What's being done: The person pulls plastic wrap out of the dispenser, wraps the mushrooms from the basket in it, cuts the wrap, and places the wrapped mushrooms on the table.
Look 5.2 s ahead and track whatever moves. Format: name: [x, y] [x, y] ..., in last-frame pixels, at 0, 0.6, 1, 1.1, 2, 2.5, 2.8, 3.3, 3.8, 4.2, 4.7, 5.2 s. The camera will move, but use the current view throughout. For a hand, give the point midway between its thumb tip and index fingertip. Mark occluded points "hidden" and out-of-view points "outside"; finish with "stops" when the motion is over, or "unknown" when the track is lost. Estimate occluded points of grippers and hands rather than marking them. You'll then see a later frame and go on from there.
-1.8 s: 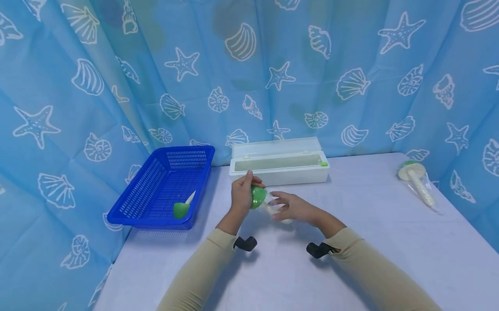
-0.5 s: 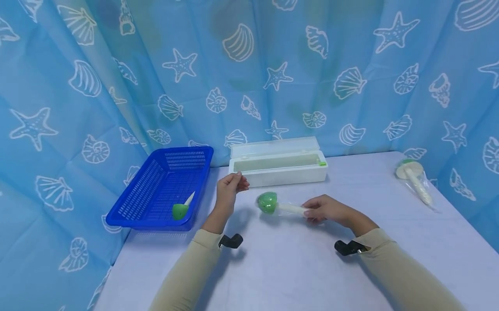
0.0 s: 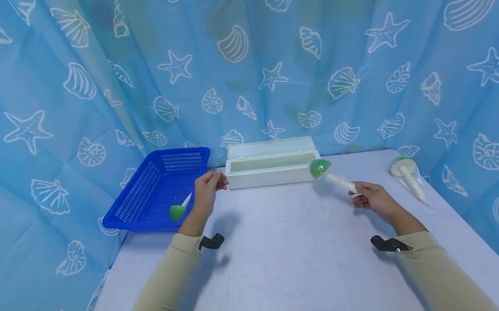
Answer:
green-capped toy mushroom: [331, 176] [376, 172] [381, 177] [378, 177] [364, 179] stops
left hand: [229, 172] [194, 162] [191, 162] [192, 163] [189, 202] [196, 189] [208, 163] [226, 168] [234, 163] [234, 161] [236, 162] [247, 163]
right hand: [353, 183] [387, 184] [390, 191] [390, 192] [367, 174] [334, 167] [325, 163] [319, 165] [318, 163] [291, 168] [238, 183] [292, 159]

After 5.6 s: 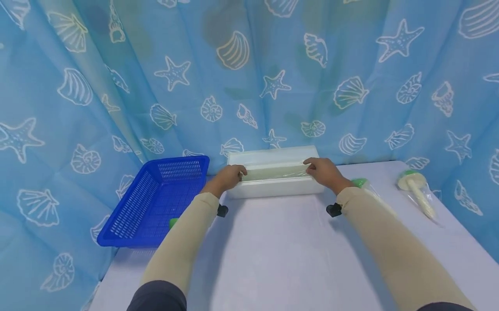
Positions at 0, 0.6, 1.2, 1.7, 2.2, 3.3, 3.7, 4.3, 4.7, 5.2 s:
sheet of clear plastic wrap: hidden [279, 172] [277, 171] [275, 166] [274, 164] [273, 157] [272, 154] [270, 150] [270, 146] [269, 140]
left hand: [248, 174] [260, 177] [249, 173] [247, 165] [243, 161] [239, 150] [236, 146] [232, 138] [229, 132] [226, 122]
right hand: [306, 167] [304, 161] [306, 160] [306, 156] [308, 154] [313, 140] [313, 133] [314, 121] [314, 113] [314, 99]

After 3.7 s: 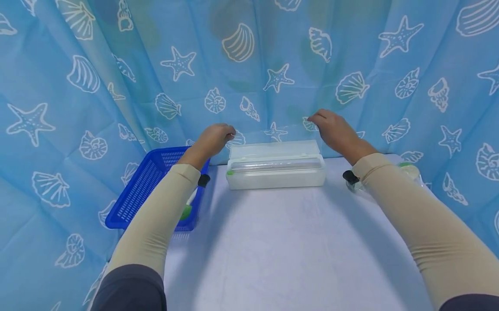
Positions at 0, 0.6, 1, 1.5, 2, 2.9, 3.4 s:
sheet of clear plastic wrap: [274, 145] [273, 141] [272, 138] [272, 132] [271, 128] [270, 126] [279, 157]
left hand: [239, 137] [236, 129] [234, 123] [231, 113] [228, 105] [222, 105] [235, 171]
right hand: [314, 125] [316, 114] [316, 105] [317, 92] [318, 81] [323, 74] [346, 146]

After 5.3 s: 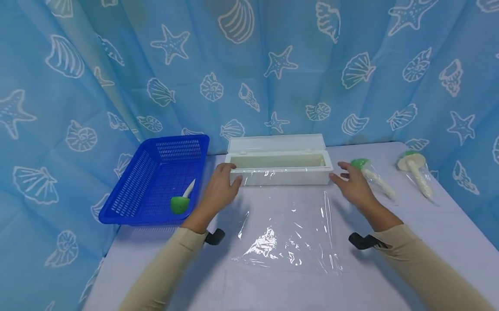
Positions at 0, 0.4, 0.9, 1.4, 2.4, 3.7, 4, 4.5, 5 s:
green-capped toy mushroom: [182, 200] [182, 200] [182, 200] [182, 200] [184, 200] [192, 159] [220, 170] [264, 192] [285, 204]
left hand: [242, 173] [230, 165] [231, 159] [208, 140] [198, 185] [209, 150] [236, 161] [271, 187] [286, 201]
right hand: [333, 166] [322, 160] [324, 151] stops

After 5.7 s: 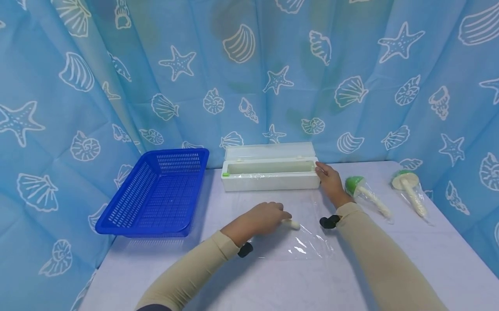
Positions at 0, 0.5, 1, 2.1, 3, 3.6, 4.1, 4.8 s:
green-capped toy mushroom: [282, 222] [279, 223] [269, 222] [269, 222] [271, 211] [270, 214] [271, 211] [274, 202]
sheet of clear plastic wrap: [285, 227] [285, 227] [285, 227] [276, 225] [276, 206] [277, 207] [276, 207] [277, 201]
left hand: [288, 218] [281, 217] [246, 240] [234, 247] [240, 200] [247, 215] [250, 217] [249, 206]
right hand: [318, 164] [319, 163] [320, 191] [324, 242] [314, 206] [311, 216] [304, 220] [309, 207]

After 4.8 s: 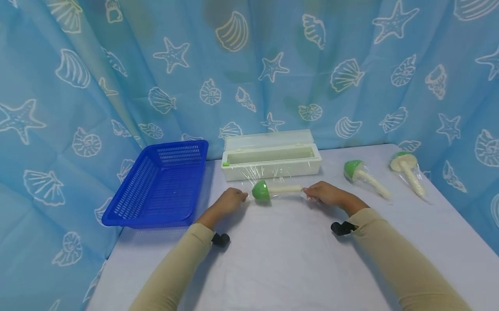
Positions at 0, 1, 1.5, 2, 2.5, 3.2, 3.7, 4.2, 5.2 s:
green-capped toy mushroom: [274, 190] [272, 182] [272, 181] [273, 181] [274, 183] [275, 180] [273, 187] stops
sheet of clear plastic wrap: [276, 187] [275, 180] [274, 178] [276, 179] [277, 180] [277, 177] [272, 188] stops
left hand: [250, 195] [250, 182] [250, 179] [253, 180] [260, 182] [259, 179] [245, 182] [234, 161] [234, 166]
right hand: [308, 193] [305, 176] [305, 174] [300, 175] [296, 180] [297, 179] [303, 180] [271, 162] [231, 168]

